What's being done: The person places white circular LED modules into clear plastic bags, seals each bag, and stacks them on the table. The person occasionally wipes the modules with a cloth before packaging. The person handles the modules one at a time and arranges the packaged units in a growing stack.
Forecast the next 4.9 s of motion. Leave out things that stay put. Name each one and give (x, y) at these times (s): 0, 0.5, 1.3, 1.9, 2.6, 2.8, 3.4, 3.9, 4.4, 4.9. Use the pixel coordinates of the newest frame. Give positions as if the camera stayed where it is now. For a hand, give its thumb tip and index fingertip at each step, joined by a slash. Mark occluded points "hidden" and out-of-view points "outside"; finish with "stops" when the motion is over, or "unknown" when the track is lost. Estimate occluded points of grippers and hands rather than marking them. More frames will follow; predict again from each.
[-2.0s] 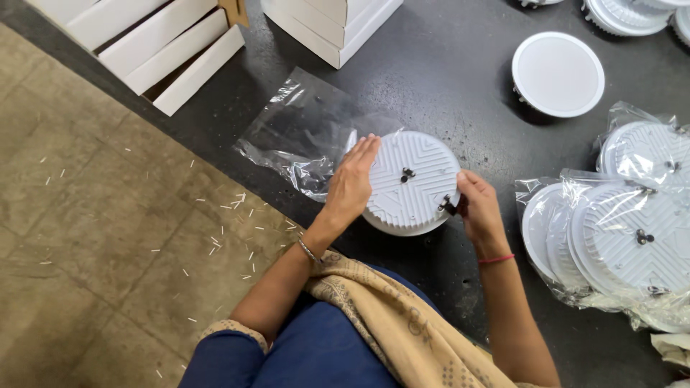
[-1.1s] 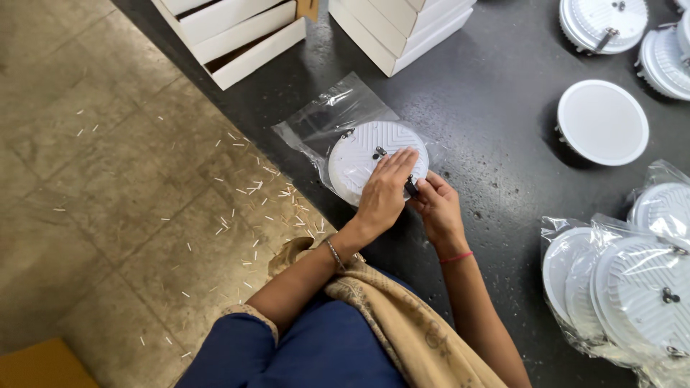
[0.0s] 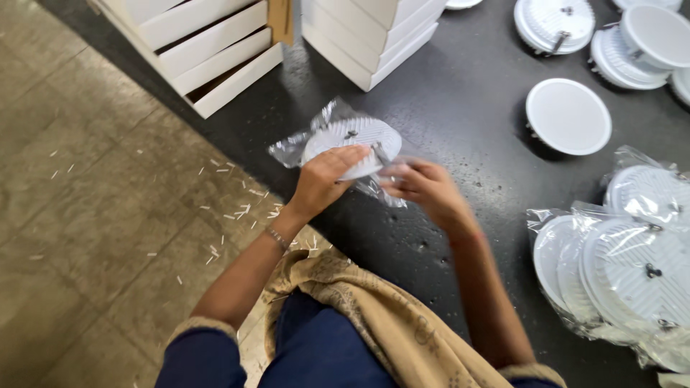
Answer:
white round LED module: (351, 148) (412, 245) (415, 257) (412, 247) (410, 257) (409, 258) (405, 257) (406, 257) (396, 256) outside
clear plastic bag: (345, 149) (417, 225) (423, 252) (417, 249) (416, 259) (416, 259) (410, 255) (407, 254) (399, 253) outside
left hand: (353, 176)/(363, 150) (402, 213)/(400, 204) (429, 215)/(431, 202) (462, 237)/(445, 221) (433, 239)/(454, 244) (413, 234)/(431, 233) (417, 225)/(424, 222) (406, 226)/(406, 222) (398, 210)/(408, 211) (373, 174)/(380, 171)
right hand: (410, 169)/(398, 162) (453, 220)/(436, 207) (429, 229)/(424, 215) (435, 222)/(427, 218) (434, 220)/(422, 219) (434, 214)/(424, 223) (433, 218)/(422, 224) (428, 225)/(421, 227) (419, 255)/(431, 237) outside

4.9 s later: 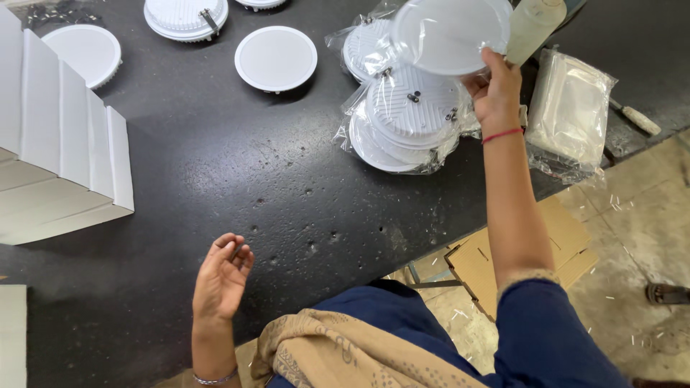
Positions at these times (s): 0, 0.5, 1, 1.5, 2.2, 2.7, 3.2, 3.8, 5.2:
white round LED module: (276, 58) (276, 58) (278, 57) (257, 95) (264, 156) stops
left hand: (229, 246)/(230, 238) (287, 180)/(287, 173) (267, 78)/(272, 80) (242, 127)/(246, 130) (366, 201)/(371, 203) (500, 204)/(497, 206) (520, 176)/(537, 147) (514, 183)/(536, 159) (426, 149)/(417, 143)
right hand: (486, 50)/(488, 50) (513, 97)/(505, 98) (541, 197)/(542, 185) (531, 143)/(565, 121) (556, 149)/(570, 134) (562, 142)/(561, 134) (547, 149)/(549, 151) (548, 156)/(554, 152) (659, 102)/(667, 105)

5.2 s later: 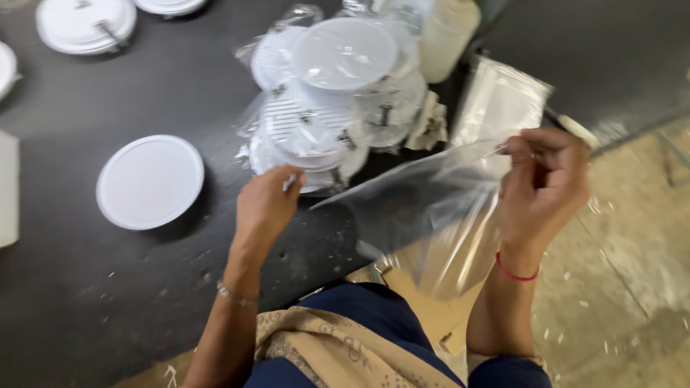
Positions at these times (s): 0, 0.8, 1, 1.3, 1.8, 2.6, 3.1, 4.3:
clear plastic bag: (431, 216) (230, 286) (213, 300) (221, 295) (282, 291) (333, 227) (397, 199) (400, 215)
clear plastic bag: hidden hidden hidden hidden hidden (556, 232) (438, 232) hidden
pack of clear plastic bags: (501, 110) (501, 110) (501, 110) (501, 110) (501, 110) (501, 110) (501, 110) (497, 128)
left hand: (308, 176)/(304, 168) (223, 225)/(204, 231) (212, 246)/(186, 255) (198, 248)/(175, 261) (296, 227)/(291, 240) (383, 192)/(378, 171) (457, 157)/(449, 164) (464, 145)/(459, 156)
right hand: (517, 135)/(525, 139) (274, 211)/(254, 193) (278, 228)/(263, 212) (357, 211)/(347, 210) (284, 278)/(286, 225) (506, 236)/(503, 224) (411, 235)/(416, 203) (428, 165)/(437, 144)

